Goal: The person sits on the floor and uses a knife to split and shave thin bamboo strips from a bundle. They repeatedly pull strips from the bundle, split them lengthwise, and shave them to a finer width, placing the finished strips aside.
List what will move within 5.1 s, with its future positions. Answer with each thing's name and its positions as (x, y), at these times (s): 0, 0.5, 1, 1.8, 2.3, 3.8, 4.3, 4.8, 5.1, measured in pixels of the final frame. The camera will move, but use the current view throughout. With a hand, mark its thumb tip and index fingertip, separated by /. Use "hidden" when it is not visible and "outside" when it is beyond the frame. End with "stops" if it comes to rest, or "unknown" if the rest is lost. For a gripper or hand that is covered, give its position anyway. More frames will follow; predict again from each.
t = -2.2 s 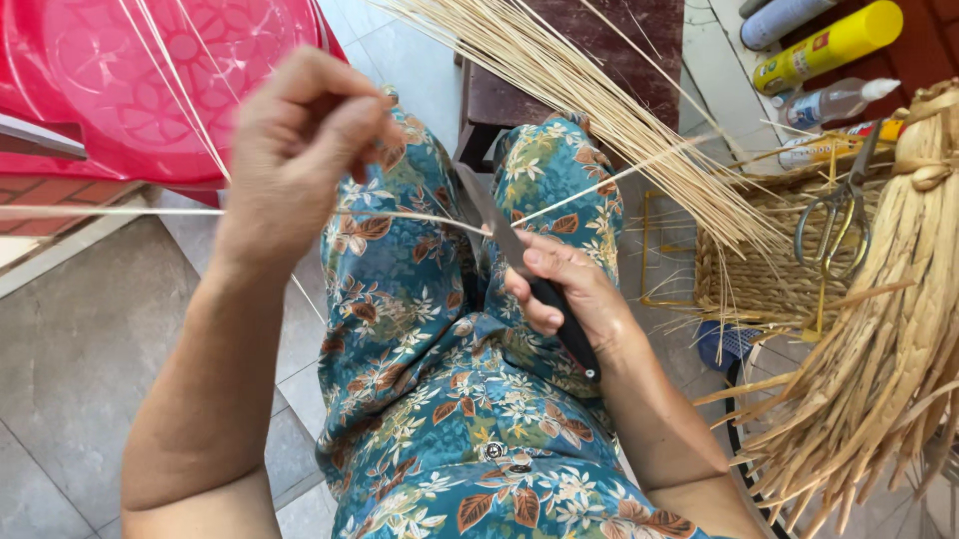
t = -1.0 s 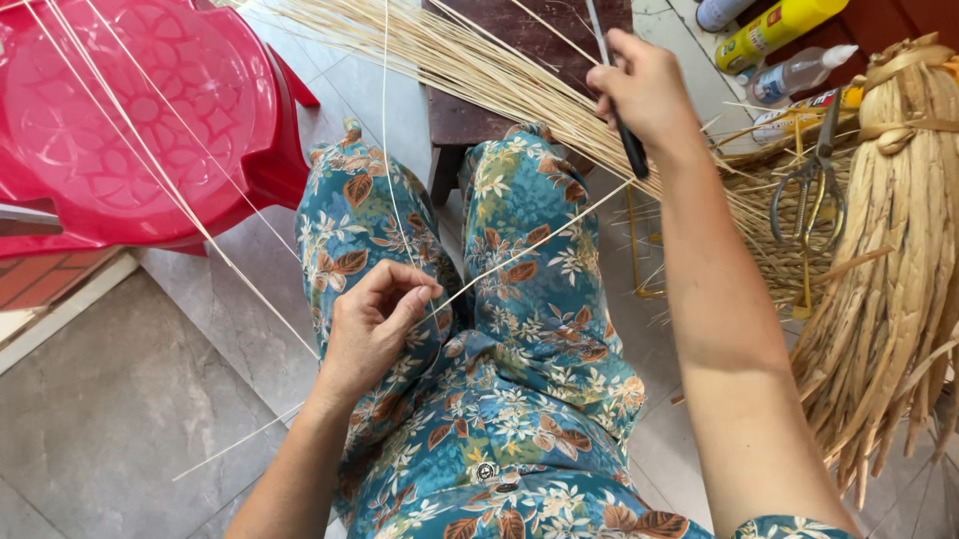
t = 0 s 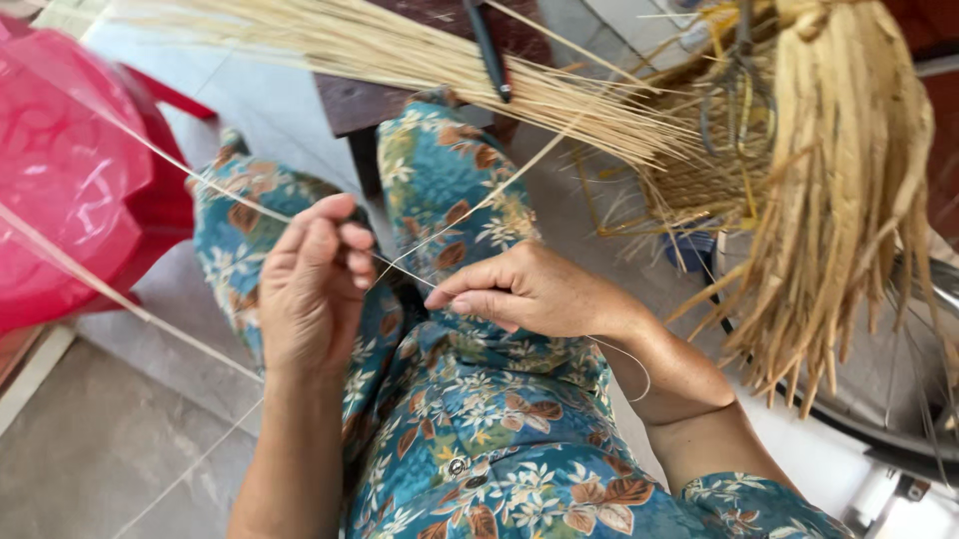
metal scissors: (740, 82) (748, 98) (758, 95) (563, 235) (749, 101) (757, 108) stops
thin bamboo strip: (300, 225) (260, 242) (236, 254) (273, 257) (285, 228) hidden outside hidden hidden
thin bamboo strip: (435, 237) (435, 237) (435, 237) (435, 237) (435, 237) (415, 269) (406, 265) (417, 280) (498, 200)
thin bamboo strip: hidden hidden hidden hidden hidden outside (414, 5) (574, 88) (715, 172)
left hand: (316, 223)/(339, 195) (260, 236)/(275, 204) (240, 244)/(256, 204) (327, 240)/(347, 202) (343, 247)/(348, 206) unknown
right hand: (462, 297)/(440, 294) (750, 137)/(776, 95) (750, 167)/(787, 123) (555, 273)/(539, 237) (735, 146)/(765, 105) (415, 211)/(401, 204) (410, 205)/(396, 198) (558, 155)/(524, 126) (703, 213)/(685, 196)

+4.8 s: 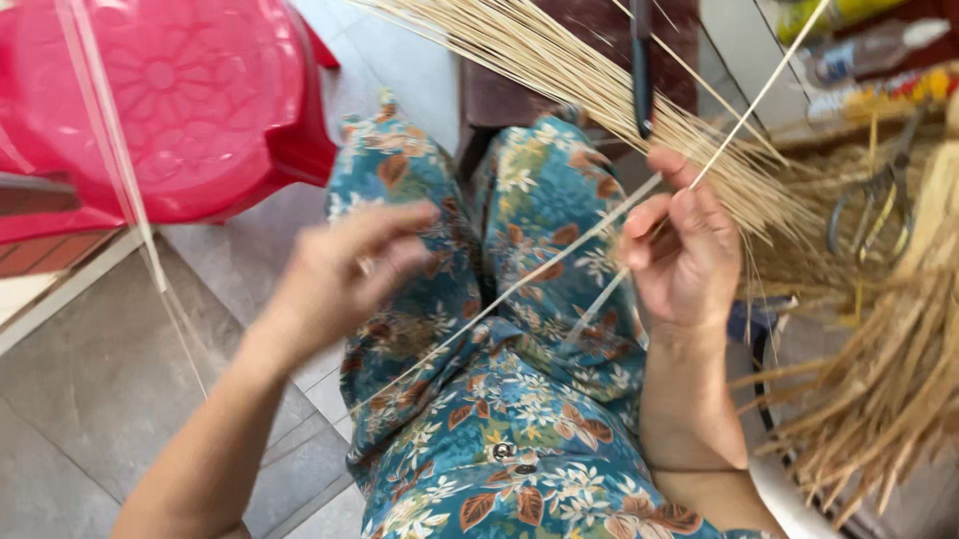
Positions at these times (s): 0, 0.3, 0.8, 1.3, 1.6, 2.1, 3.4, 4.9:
thin bamboo strip: (517, 284) (616, 226) (547, 201) (568, 192) (585, 210) (549, 203) (560, 260) (564, 254)
thin bamboo strip: (727, 142) (833, 251) (652, 292) hidden hidden hidden hidden hidden
left hand: (408, 254)/(410, 208) (527, 324)/(534, 270) (460, 281)/(480, 259) (476, 348)/(499, 320) (393, 383)/(415, 356) (117, 346)/(133, 333) (520, 293)/(537, 314) (482, 313)/(497, 319)
right hand: (693, 201)/(661, 165) (811, 288)/(794, 267) (658, 333)/(645, 330) (632, 232)/(599, 209) (651, 129)/(625, 115) (865, 106)/(850, 81) (594, 226)/(597, 219) (833, 159)/(811, 152)

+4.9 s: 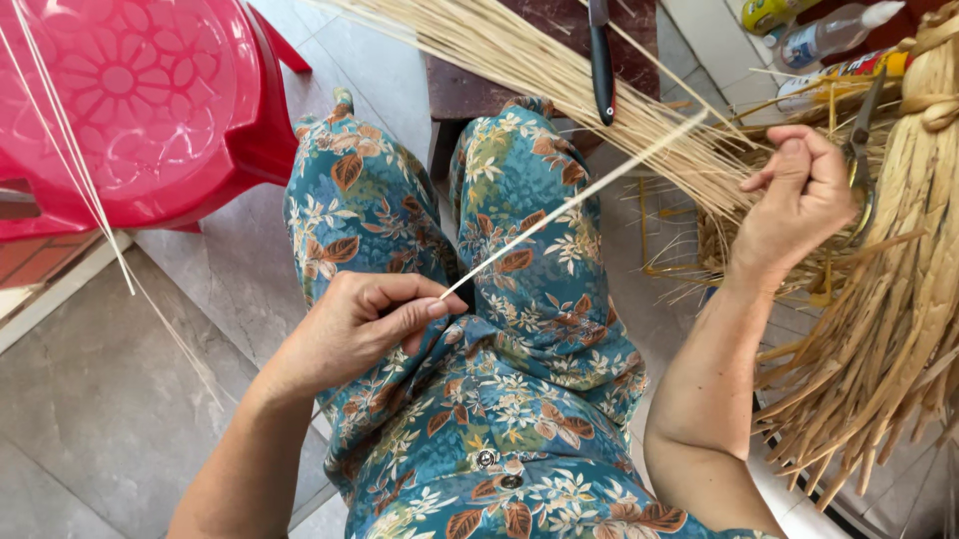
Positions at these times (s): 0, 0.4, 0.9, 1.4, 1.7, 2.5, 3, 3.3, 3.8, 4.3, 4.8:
black-handled knife: (599, 37) (599, 37) (599, 37) (599, 37) (599, 37) (599, 37) (590, 0) (626, 122) (568, 223) (555, 226) (553, 228)
thin bamboo strip: (517, 240) (462, 257) (530, 206) (359, 220) (373, 207) (423, 255) (482, 167) (487, 185) (505, 206) stops
left hand: (440, 303)/(458, 309) (403, 307)/(423, 314) (442, 283)/(450, 268) (218, 275)/(218, 271) (79, 300)/(81, 285) (483, 157)/(493, 124) (478, 191)/(491, 151) (483, 214)/(495, 165) (502, 232)/(520, 179) (504, 235)/(516, 183) (492, 221)/(506, 175)
right hand: (798, 137)/(777, 131) (907, 160)/(927, 160) (629, 170)/(601, 146) (829, 102)/(814, 100) (823, 106)/(812, 103) (525, 160)/(509, 156) (592, 41)/outside (615, 139)/(614, 86) (598, 258)/(560, 169) (585, 262)/(546, 182) (581, 258)/(545, 176)

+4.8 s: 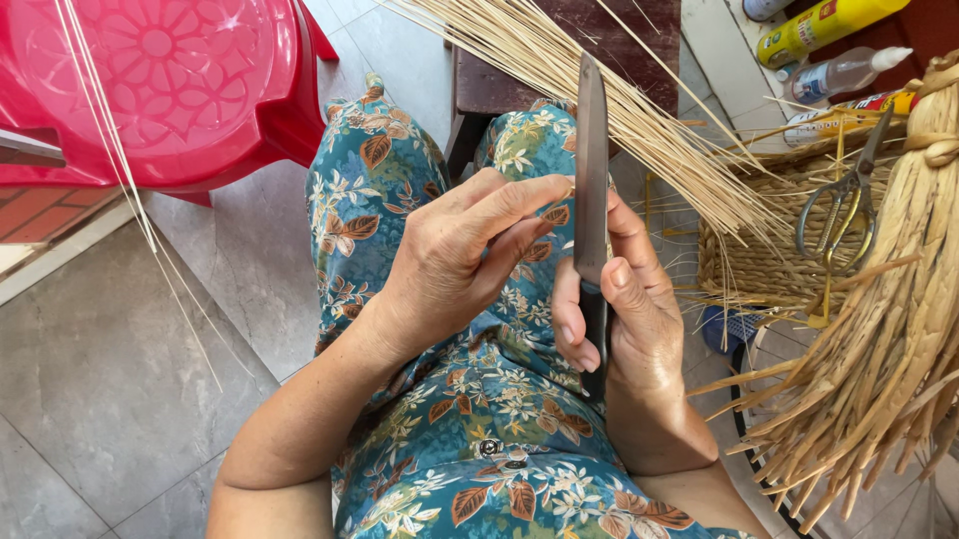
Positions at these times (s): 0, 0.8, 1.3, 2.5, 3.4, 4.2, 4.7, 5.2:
black-handled knife: (590, 232) (590, 222) (590, 218) (558, 234) (493, 255) (445, 280) (506, 245) (472, 254)
thin bamboo strip: (554, 202) (570, 181) (575, 185) (539, 176) (485, 185) (473, 182) (468, 180) (439, 197)
left hand: (537, 219)/(561, 175) (535, 211)/(570, 165) (534, 212)/(569, 165) (526, 179)/(517, 129) (578, 57)/(569, 44) unknown
right hand: (626, 260)/(590, 182) (616, 252)/(588, 175) (624, 244)/(589, 173) (589, 226)/(550, 167) (503, 240)/(468, 210) (447, 262)/(406, 244) (510, 211)/(472, 186) (478, 232)/(438, 211)

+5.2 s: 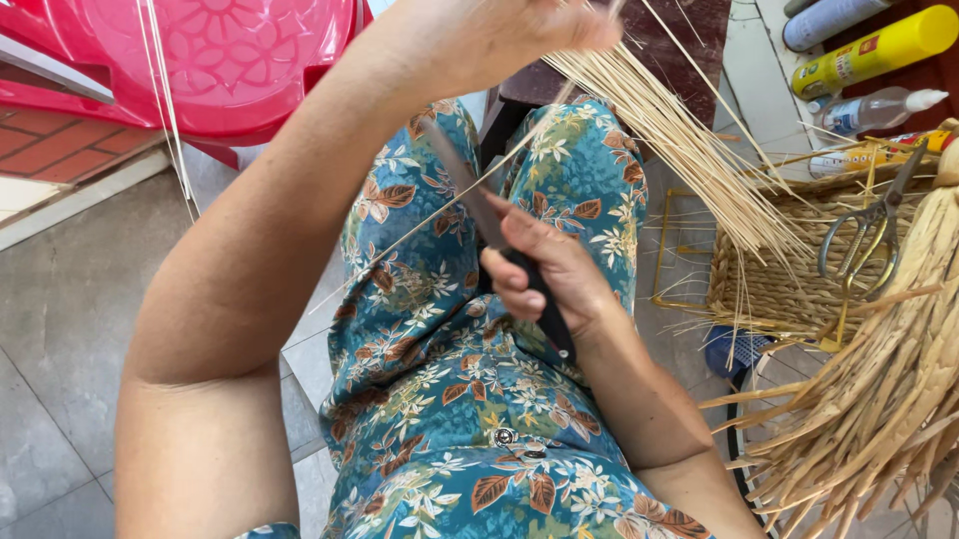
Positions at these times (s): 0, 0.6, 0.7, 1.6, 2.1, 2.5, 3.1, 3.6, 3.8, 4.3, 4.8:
black-handled knife: (499, 243) (489, 251) (472, 255) (485, 279) (505, 259) (515, 250) (639, 120) (805, 41) (737, 44) (735, 38) (868, 27)
thin bamboo strip: (479, 180) (489, 162) (507, 132) (275, 108) (139, 187) (182, 170) hidden hidden hidden hidden hidden
thin bamboo strip: hidden hidden hidden hidden hidden hidden hidden hidden hidden outside (831, 27)
left hand: (567, 37)/(575, 25) (568, 75)/(554, 79) (581, 20)/(569, 17) (208, 0)/(211, 7) (150, 201)/(150, 197) (192, 222)/(180, 226) (229, 90)/(220, 82) (562, 45)/(564, 28) (583, 67)/(587, 55) outside (728, 86)/(781, 63)
right hand: (518, 218)/(476, 193) (502, 219)/(460, 196) (482, 234)/(442, 214) (490, 261)/(447, 256) (514, 236)/(469, 233) (525, 227)/(478, 220) (677, 96)/(618, 72) (791, 20)/(778, 3) (716, 60)/(726, 50) (726, 57)/(736, 56) (828, 50)/(829, 44)

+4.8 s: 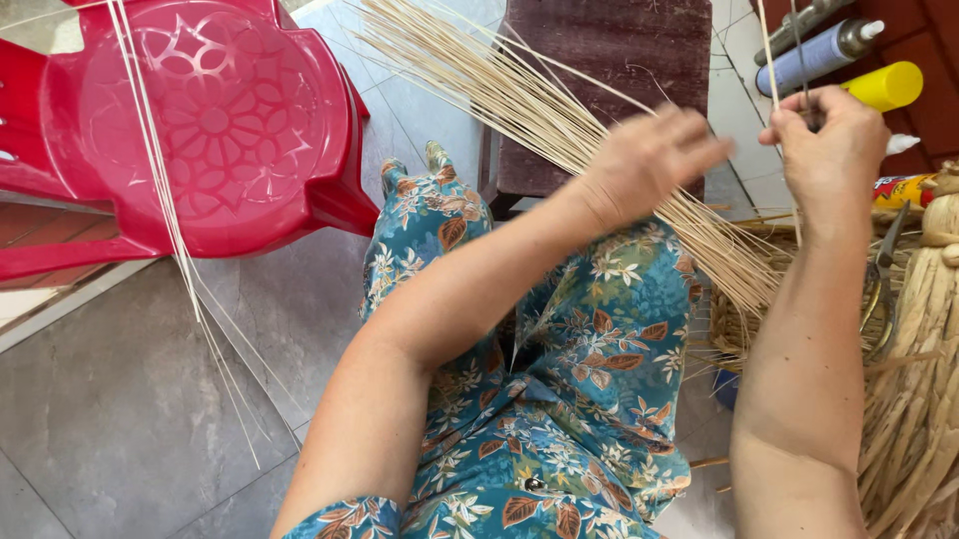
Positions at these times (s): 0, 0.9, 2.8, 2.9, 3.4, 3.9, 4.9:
black-handled knife: (806, 97) (764, 207) (757, 254) (656, 227) (503, 150) (541, 154) (703, 173)
thin bamboo strip: (775, 97) (728, 204) hidden hidden (307, 356) (303, 336) (424, 270)
left hand: (687, 156)/(730, 138) (700, 336)/(699, 325) unknown
right hand: (775, 117)/(775, 112) (723, 212)/(700, 211) (745, 247)/(712, 224) (623, 250)/(585, 215) (459, 158)/(428, 146) (497, 150)/(486, 142) (678, 149)/(766, 118)

